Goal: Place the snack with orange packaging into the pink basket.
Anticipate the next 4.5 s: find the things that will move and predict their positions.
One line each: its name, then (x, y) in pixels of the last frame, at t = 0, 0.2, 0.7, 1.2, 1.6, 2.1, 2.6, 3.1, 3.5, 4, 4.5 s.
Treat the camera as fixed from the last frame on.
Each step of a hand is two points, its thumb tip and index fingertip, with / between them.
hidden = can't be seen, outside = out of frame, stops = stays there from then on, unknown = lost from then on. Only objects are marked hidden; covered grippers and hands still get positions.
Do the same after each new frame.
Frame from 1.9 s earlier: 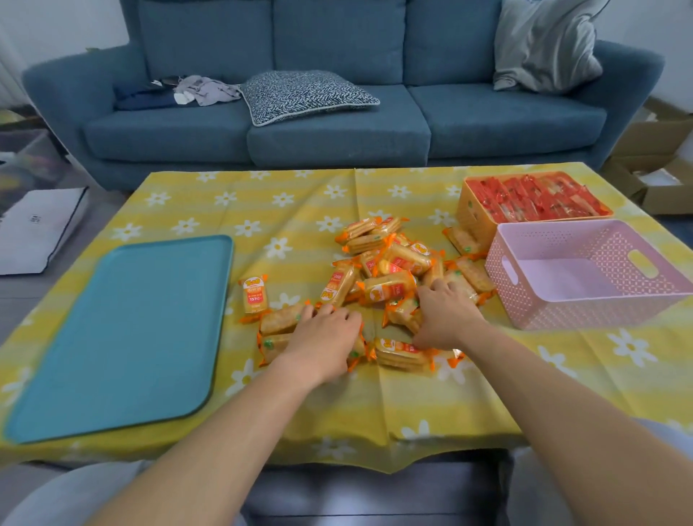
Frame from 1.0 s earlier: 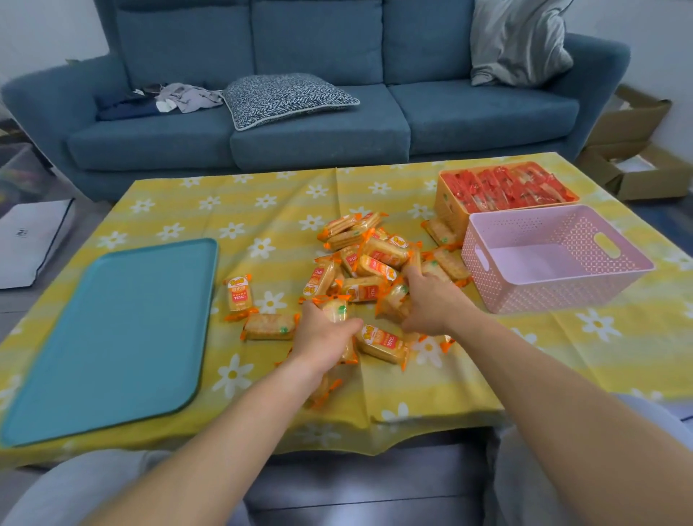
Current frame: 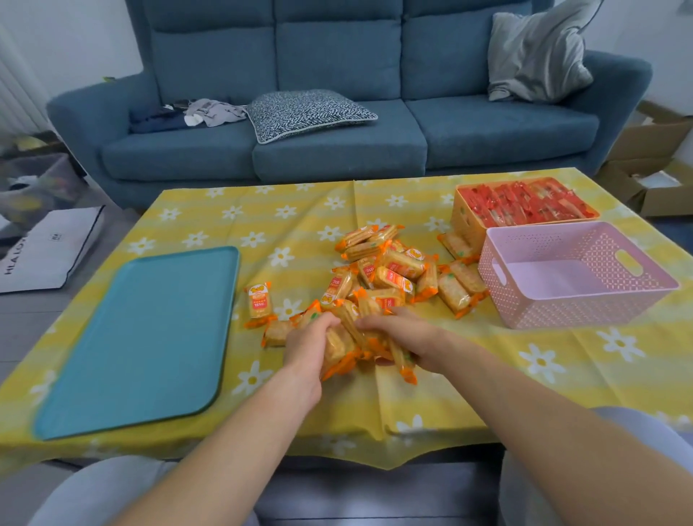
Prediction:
pink plastic basket: (572, 273) (572, 273) (572, 273) (571, 276) (573, 309) stops
bunch of orange-wrapped snacks: (361, 334) (367, 305) (543, 227) (542, 264) (527, 314) (536, 310) (534, 313) (531, 312) (550, 302) (536, 306) (525, 303)
left hand: (346, 317)/(340, 324) (363, 288)/(349, 293) (570, 199)/(509, 214) (514, 264)/(503, 265) (498, 304)/(506, 293) (494, 276)/(493, 250) (499, 269)/(495, 256) (494, 264)/(490, 255) (504, 272)/(505, 262) (506, 276)/(506, 262) (510, 275)/(511, 272)
right hand: (352, 326)/(358, 326) (365, 291)/(359, 296) (571, 196)/(567, 207) (573, 271)/(573, 266) (513, 285)/(520, 279) (520, 282)/(492, 268) (523, 282)/(513, 269) (540, 333)/(534, 305) (549, 269)/(563, 281) (510, 286)/(533, 291) (518, 335)/(510, 299)

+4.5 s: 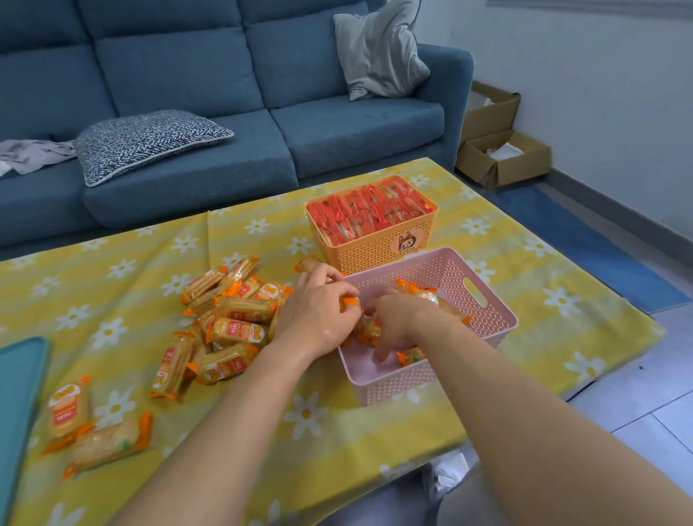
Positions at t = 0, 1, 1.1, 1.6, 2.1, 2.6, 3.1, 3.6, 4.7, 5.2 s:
bunch of orange-wrapped snacks: (379, 323) (401, 318) (401, 317) (397, 317) (400, 317) (397, 317) (395, 311) (394, 308) (397, 304) (399, 302)
left hand: (353, 301)/(357, 294) (364, 312)/(369, 286) (364, 313)/(369, 286) (363, 313)/(367, 285) (364, 311)/(368, 285) (382, 307)/(381, 273) (376, 306)/(382, 282) (385, 316)/(396, 287) (386, 316)/(396, 284) (390, 302)/(396, 271)
right hand: (378, 360)/(371, 318) (426, 306)/(423, 292) (421, 311)/(430, 292) (392, 292)/(396, 267) (412, 289)/(408, 281) (392, 283)/(393, 300) (411, 300)/(416, 298) (434, 295)/(438, 282) (413, 303)/(417, 308) (405, 346)/(426, 332)

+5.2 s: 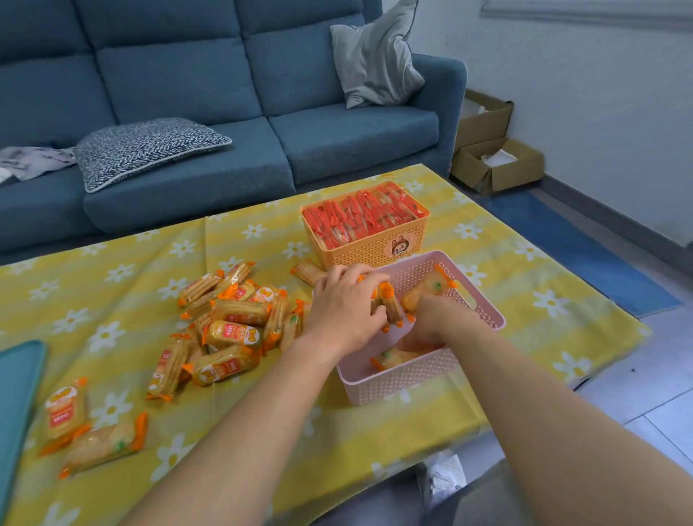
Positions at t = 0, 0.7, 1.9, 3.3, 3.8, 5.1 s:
bunch of orange-wrapped snacks: (392, 304) (367, 296) (385, 301) (370, 297) stops
bunch of orange-wrapped snacks: (201, 361) (201, 361) (201, 361) (166, 381) (140, 381) (184, 338)
left hand: (382, 303)/(388, 273) (441, 292)/(453, 281) (356, 291)/(368, 285) (125, 467)/(125, 425) (81, 429)/(57, 425) (147, 320)/(162, 323)
right hand: (397, 346)/(418, 333) (460, 311)/(461, 303) (424, 278)/(420, 267) (156, 367)/(188, 347) (135, 387)/(175, 353) (165, 334)/(180, 320)

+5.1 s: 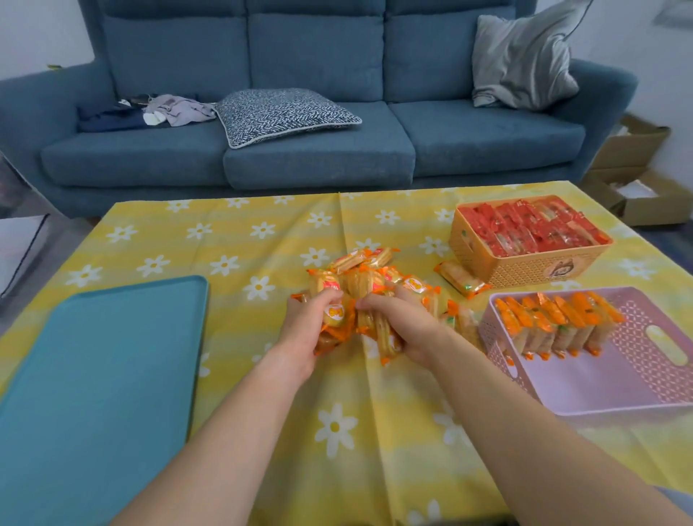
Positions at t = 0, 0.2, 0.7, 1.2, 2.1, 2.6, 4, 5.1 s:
bunch of orange-wrapped snacks: (557, 323) (557, 323) (557, 323) (597, 325) (583, 327) (585, 327) hidden (558, 318)
bunch of orange-wrapped snacks: (352, 312) (423, 298) (655, 381) (655, 382) (646, 384) (637, 375) (666, 366) (663, 370)
left hand: (346, 289)/(332, 292) (413, 278)/(377, 268) (648, 356)/(571, 294) (603, 306)/(632, 310) (592, 314)/(628, 317) (592, 313)/(623, 313) (627, 301)/(629, 306) (626, 313)/(641, 299)
right hand: (352, 306)/(358, 295) (411, 283)/(419, 268) (630, 344)/(618, 289) outside/(673, 308) (651, 347)/(646, 343) (691, 304)/(678, 307) (672, 303)/(636, 289) outside/(659, 289)

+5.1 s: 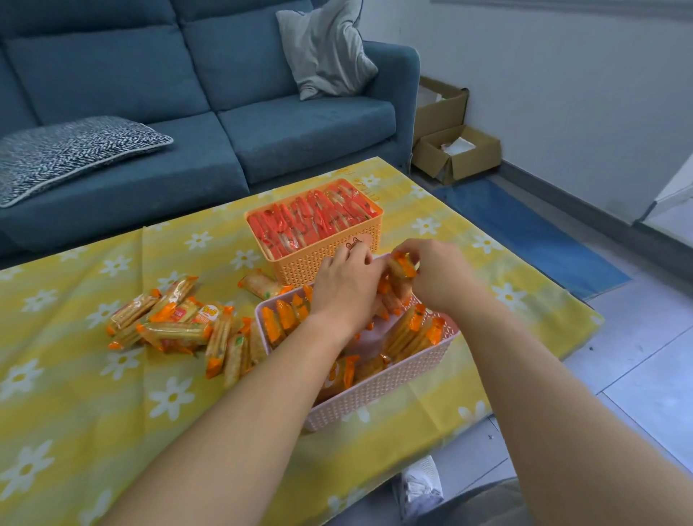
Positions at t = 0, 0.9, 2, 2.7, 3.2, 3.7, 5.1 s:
bunch of orange-wrapped snacks: (390, 331) (353, 347) (335, 357) (314, 360) (321, 362) (328, 360) (332, 352)
left hand: (374, 282)/(382, 265) (323, 324)/(320, 307) (273, 356)/(299, 349) (299, 336)/(299, 316) (310, 366)/(310, 336) (286, 350)/(298, 331) (341, 362)/(328, 318)
right hand: (426, 278)/(393, 251) (367, 272)/(367, 273) (348, 325)/(313, 328) (311, 346)/(304, 324) (349, 371)/(347, 364) (346, 335)/(374, 348) (336, 349)/(338, 322)

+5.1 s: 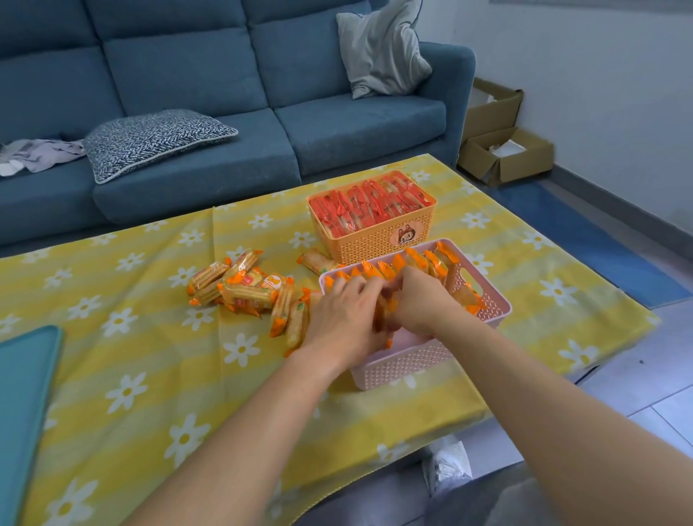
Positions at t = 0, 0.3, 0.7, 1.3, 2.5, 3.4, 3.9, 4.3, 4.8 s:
bunch of orange-wrapped snacks: (390, 318) (401, 325) (403, 322) (395, 315) (403, 318) (407, 314) (393, 314) stops
handful of orange-wrapped snacks: (233, 284) (233, 284) (233, 284) (233, 284) (233, 284) (233, 284) (233, 284) (228, 281) (207, 278)
small handful of orange-wrapped snacks: (295, 317) (295, 317) (295, 317) (295, 317) (295, 317) (295, 317) (295, 317) (283, 312) (272, 334)
left hand: (397, 329)/(386, 289) (383, 315)/(381, 296) (380, 315)/(379, 296) (367, 310)/(371, 292) (401, 314)/(394, 297) (407, 302)/(404, 283) (261, 320)/(271, 312) (247, 319)/(257, 275) (215, 287)/(206, 288)
right hand: (391, 318)/(394, 294) (434, 286)/(426, 277) (444, 299)/(456, 303) (419, 302)/(402, 290) (414, 311)/(431, 308) (437, 294)/(424, 300) (297, 307)/(289, 303) (282, 325)/(304, 302) (270, 329)/(293, 302)

